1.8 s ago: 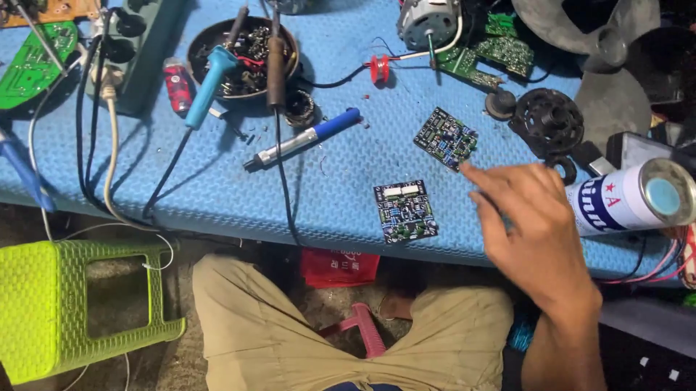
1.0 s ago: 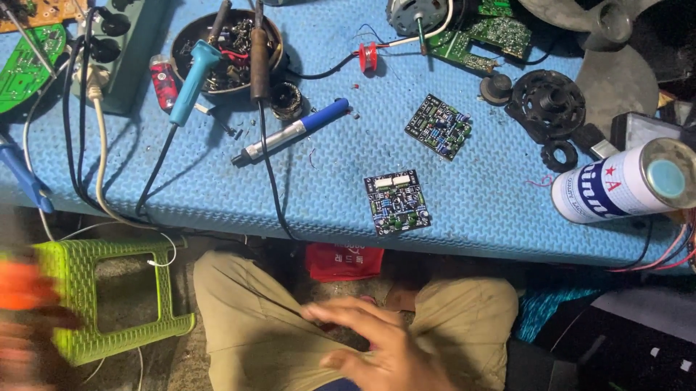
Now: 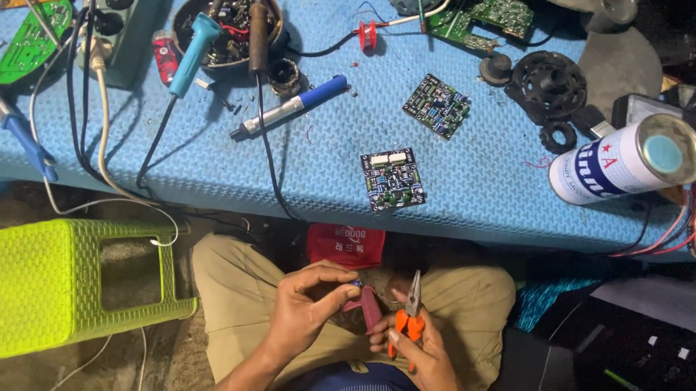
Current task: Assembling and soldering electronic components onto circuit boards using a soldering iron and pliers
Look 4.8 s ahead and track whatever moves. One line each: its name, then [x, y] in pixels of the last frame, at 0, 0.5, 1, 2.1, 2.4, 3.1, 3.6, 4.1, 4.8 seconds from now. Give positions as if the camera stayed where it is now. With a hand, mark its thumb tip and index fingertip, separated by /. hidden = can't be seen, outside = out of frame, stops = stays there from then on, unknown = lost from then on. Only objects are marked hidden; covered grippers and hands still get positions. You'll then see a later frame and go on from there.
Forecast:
orange-handled needle-nose pliers: [410, 319] [420, 311] [423, 300] [423, 299] [421, 302] [425, 303] [434, 305] stops
small blue capacitor: [358, 283] [371, 279] [376, 282] [384, 294] [384, 298] [388, 300] stops
left hand: [357, 288]/[354, 279] [370, 286]/[369, 279] [372, 288]/[374, 281] [382, 299]/[382, 295] [383, 302]/[384, 297] [386, 306]/[382, 301] [388, 308]/[385, 305] [387, 302]/[386, 296] [390, 305]/[389, 298]
right hand: [392, 330]/[393, 292] [408, 308]/[428, 297] [412, 289]/[424, 302] [429, 291]/[437, 298] [426, 287]/[436, 310] [429, 290]/[432, 301] [439, 293]/[446, 308] [429, 291]/[435, 301] [432, 294]/[444, 307]

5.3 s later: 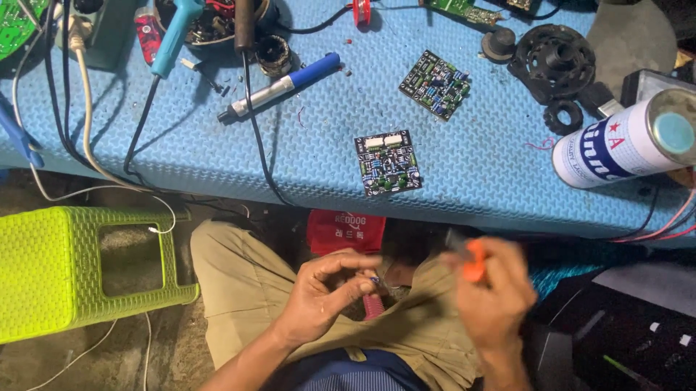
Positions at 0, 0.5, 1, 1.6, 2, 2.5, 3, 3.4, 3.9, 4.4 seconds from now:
orange-handled needle-nose pliers: [470, 257] [495, 148] stops
black circuit board with two white resistors: [387, 163] [387, 163] [387, 163] [387, 163] [386, 177] [383, 208] [380, 229] [379, 239] [378, 245] [378, 249]
small blue capacitor: [375, 280] [382, 255] [390, 229] [408, 168] [405, 189] [399, 226] [394, 250] [390, 260] [392, 265] [385, 270]
left hand: [373, 284]/[376, 278] [370, 249]/[375, 245] [383, 229]/[385, 230] [366, 207]/[368, 199] [364, 200]/[364, 210] [362, 230]/[364, 219] [367, 266]/[362, 244] [367, 277]/[362, 256] [365, 281]/[359, 259] [364, 285]/[360, 264]
right hand: [461, 254]/[463, 263] [473, 165]/[506, 164] [384, 229]/[391, 220] [415, 168]/[412, 170] [411, 187]/[410, 184] [406, 229]/[406, 225] [394, 255]/[401, 252] [390, 265]/[395, 263] [395, 269]/[397, 264] [390, 275]/[390, 269]

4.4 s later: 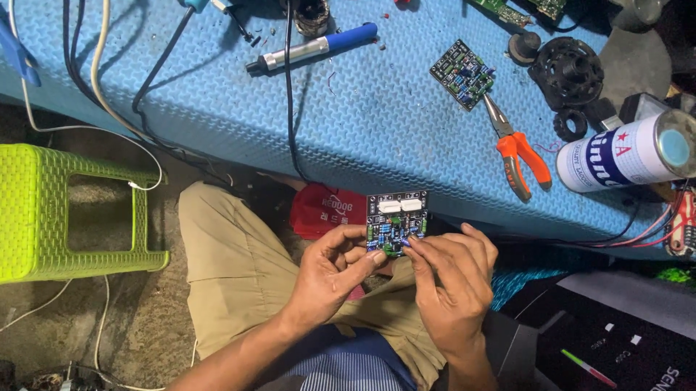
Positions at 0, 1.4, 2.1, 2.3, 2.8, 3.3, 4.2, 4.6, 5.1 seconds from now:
black circuit board with two white resistors: [396, 224] [404, 223] [405, 223] [405, 223] [407, 224] [411, 226] stops
left hand: [378, 257]/[374, 237] [390, 254]/[384, 231] [396, 252]/[392, 231] stops
right hand: [411, 247]/[412, 242] [419, 238]/[413, 232] [426, 235]/[416, 234] [429, 236]/[418, 232] [426, 238]/[417, 233] [431, 237]/[418, 236] [434, 238]/[420, 236] [428, 237]/[420, 232] [442, 236]/[422, 234]

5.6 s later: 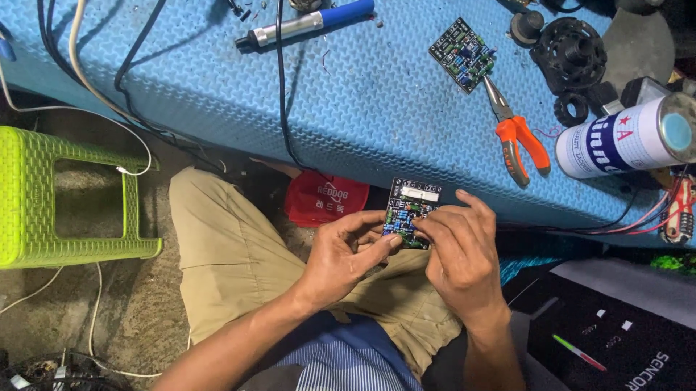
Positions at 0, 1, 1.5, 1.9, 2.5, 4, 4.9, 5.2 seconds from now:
black circuit board with two white resistors: [411, 213] [412, 211] [413, 193] [412, 156] [421, 125] [414, 120] stops
black circuit board with red underside: [461, 55] [461, 55] [461, 55] [461, 55] [461, 55] [461, 55] [477, 38] [484, 17]
left hand: [396, 241]/[397, 219] [391, 238]/[390, 215] [389, 219]/[389, 198] [393, 176]/[394, 156] [377, 215]/[374, 199] [321, 298]/[326, 297] [313, 202]/[318, 204] [343, 185]/[344, 180]
right hand: [437, 223]/[419, 222] [449, 233]/[424, 229] [453, 227]/[437, 221] [422, 190]/[436, 176] [436, 153]/[447, 139] [404, 221]/[446, 197] [459, 78]/[493, 15] [465, 63]/outside

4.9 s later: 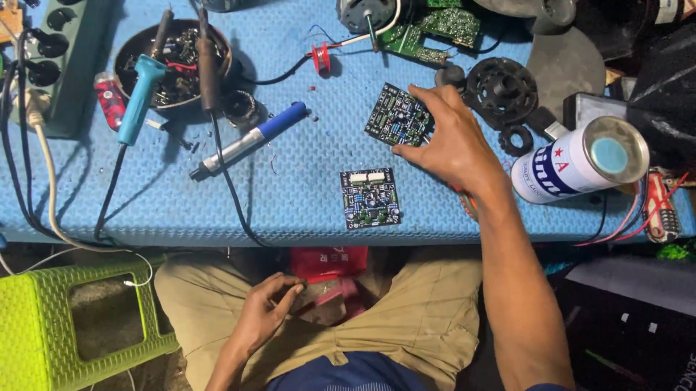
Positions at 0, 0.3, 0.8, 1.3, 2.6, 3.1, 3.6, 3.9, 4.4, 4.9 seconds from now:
black circuit board with red underside: [399, 117] [392, 109] [323, 199] [227, 284] [147, 294] [229, 247] [256, 228] [258, 224] [255, 226] [263, 228]
wooden-handled soldering iron: [207, 60] [207, 60] [207, 60] [207, 60] [204, 76] [339, 266] [348, 284] [349, 283] [344, 279] [341, 258]
left hand: [298, 287]/[304, 286] [313, 278]/[313, 272] [321, 240]/[303, 214] [272, 266]/[267, 249] [188, 274]/[193, 259] [240, 237]/[248, 219] [261, 224]/[261, 201] [262, 222]/[256, 200] [256, 221]/[253, 184] [263, 224]/[263, 189]
right hand: [396, 152]/[410, 91] [394, 143]/[412, 79] [360, 211]/[369, 142] [295, 283]/[244, 212] [233, 121]/[189, 98] [346, 291]/[358, 290] [353, 314]/[364, 294] [362, 314]/[367, 286] [357, 303]/[362, 271] [337, 295]/[349, 272]

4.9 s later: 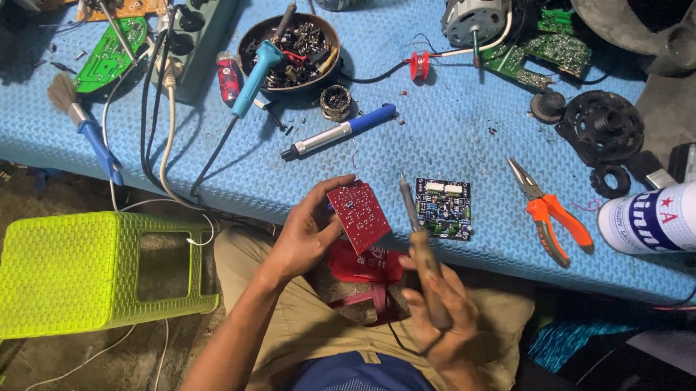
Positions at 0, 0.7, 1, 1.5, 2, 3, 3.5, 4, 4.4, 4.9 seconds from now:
wooden-handled soldering iron: [425, 260] [389, 246] [395, 239] [388, 240] [413, 274] [410, 272] [415, 265] stops
left hand: [349, 212]/[353, 179] [345, 219]/[346, 182] [350, 212]/[351, 171] [345, 204]/[363, 175] [351, 204]/[364, 172] [349, 202]/[366, 172] [352, 199]/[372, 167] [340, 202]/[379, 179] [347, 207]/[380, 182] [346, 204]/[377, 186]
right hand: [409, 294]/[429, 275] [365, 269]/[383, 260] [374, 260]/[391, 251] [370, 263]/[384, 257] [421, 309]/[429, 273] [418, 301]/[422, 268] [420, 291]/[425, 262] stops

